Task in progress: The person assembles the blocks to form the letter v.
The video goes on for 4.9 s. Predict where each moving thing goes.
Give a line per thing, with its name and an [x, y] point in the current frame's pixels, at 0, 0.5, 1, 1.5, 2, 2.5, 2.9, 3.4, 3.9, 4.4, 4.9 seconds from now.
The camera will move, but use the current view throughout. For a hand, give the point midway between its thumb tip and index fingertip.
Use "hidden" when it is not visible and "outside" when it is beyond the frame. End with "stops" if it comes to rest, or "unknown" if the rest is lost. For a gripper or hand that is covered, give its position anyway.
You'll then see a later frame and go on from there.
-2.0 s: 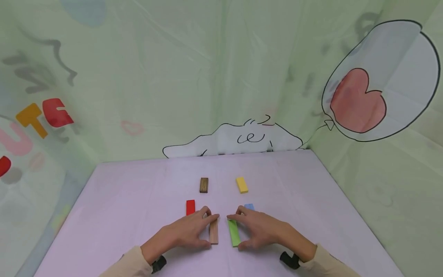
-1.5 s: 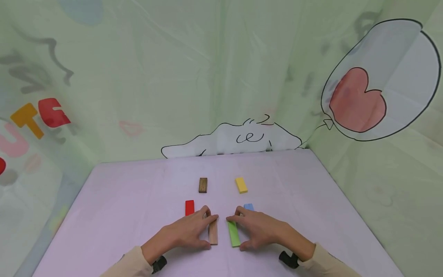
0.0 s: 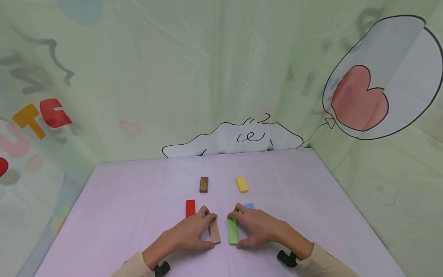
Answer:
right hand: [241, 232] [240, 227] [239, 225] [239, 225] [239, 225] [238, 225] [238, 225] [238, 224] [237, 221] [243, 202] [248, 192]

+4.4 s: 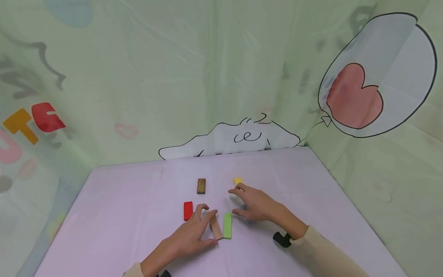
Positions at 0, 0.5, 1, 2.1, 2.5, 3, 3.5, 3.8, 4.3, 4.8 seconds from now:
yellow block: [238, 181] [238, 181] [238, 181] [240, 186] [240, 185] [242, 185] [241, 186] [239, 188] [236, 191] [232, 196]
left hand: [229, 226] [227, 226] [233, 237] [242, 263] stops
right hand: [241, 203] [246, 192] [249, 186] [250, 184] [250, 185] [252, 185] [251, 186] [248, 188] [245, 192] [242, 196]

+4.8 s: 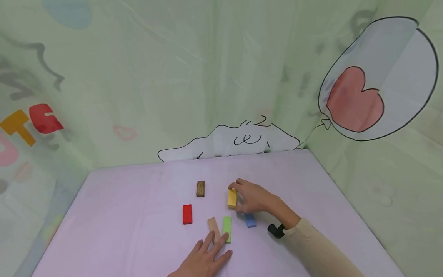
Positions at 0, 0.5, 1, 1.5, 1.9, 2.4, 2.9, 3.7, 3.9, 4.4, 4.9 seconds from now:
yellow block: [232, 199] [230, 202] [229, 204] stops
right hand: [242, 199] [240, 202] [239, 205] [239, 208] [239, 209] [239, 209] [239, 208] [239, 206] [243, 205] [251, 207] [254, 214]

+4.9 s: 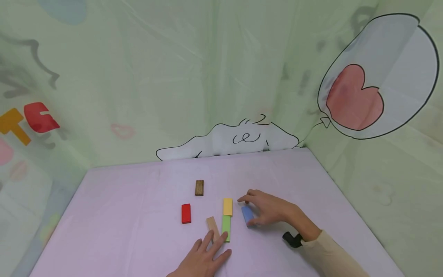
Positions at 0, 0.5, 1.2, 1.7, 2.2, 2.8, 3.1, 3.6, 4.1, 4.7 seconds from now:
blue block: [248, 215] [248, 215] [249, 217] [250, 217] [250, 216] [244, 202] [241, 197] [239, 193] [238, 191] [234, 190]
left hand: [241, 268] [240, 270] [239, 269] [231, 249] [222, 228] [224, 230] stops
right hand: [253, 213] [256, 216] [258, 217] [258, 217] [259, 216] [254, 202] [251, 197] [249, 192] [248, 191] [244, 190]

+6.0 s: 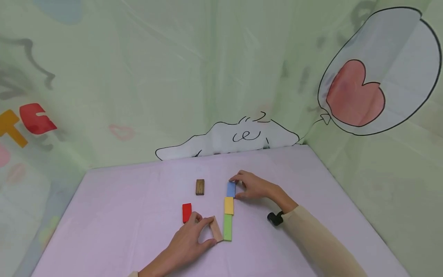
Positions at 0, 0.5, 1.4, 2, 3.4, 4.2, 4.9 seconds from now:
left hand: [226, 230] [226, 230] [226, 230] [227, 230] [223, 225] [202, 190] [210, 187]
right hand: [242, 190] [240, 189] [241, 188] [240, 195] [238, 212] [239, 212] unknown

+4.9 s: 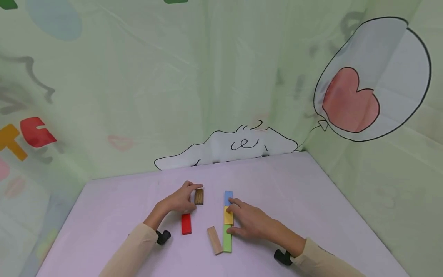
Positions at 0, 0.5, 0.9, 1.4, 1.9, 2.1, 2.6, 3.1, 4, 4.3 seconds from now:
dark brown wooden block: [199, 197] [199, 197] [198, 196] [197, 200] [196, 202] [196, 203] [198, 209] [201, 213] [205, 218] [206, 218]
left hand: [209, 196] [209, 197] [209, 197] [208, 200] [208, 203] [208, 204] [210, 210] [212, 214] [215, 219] [216, 219]

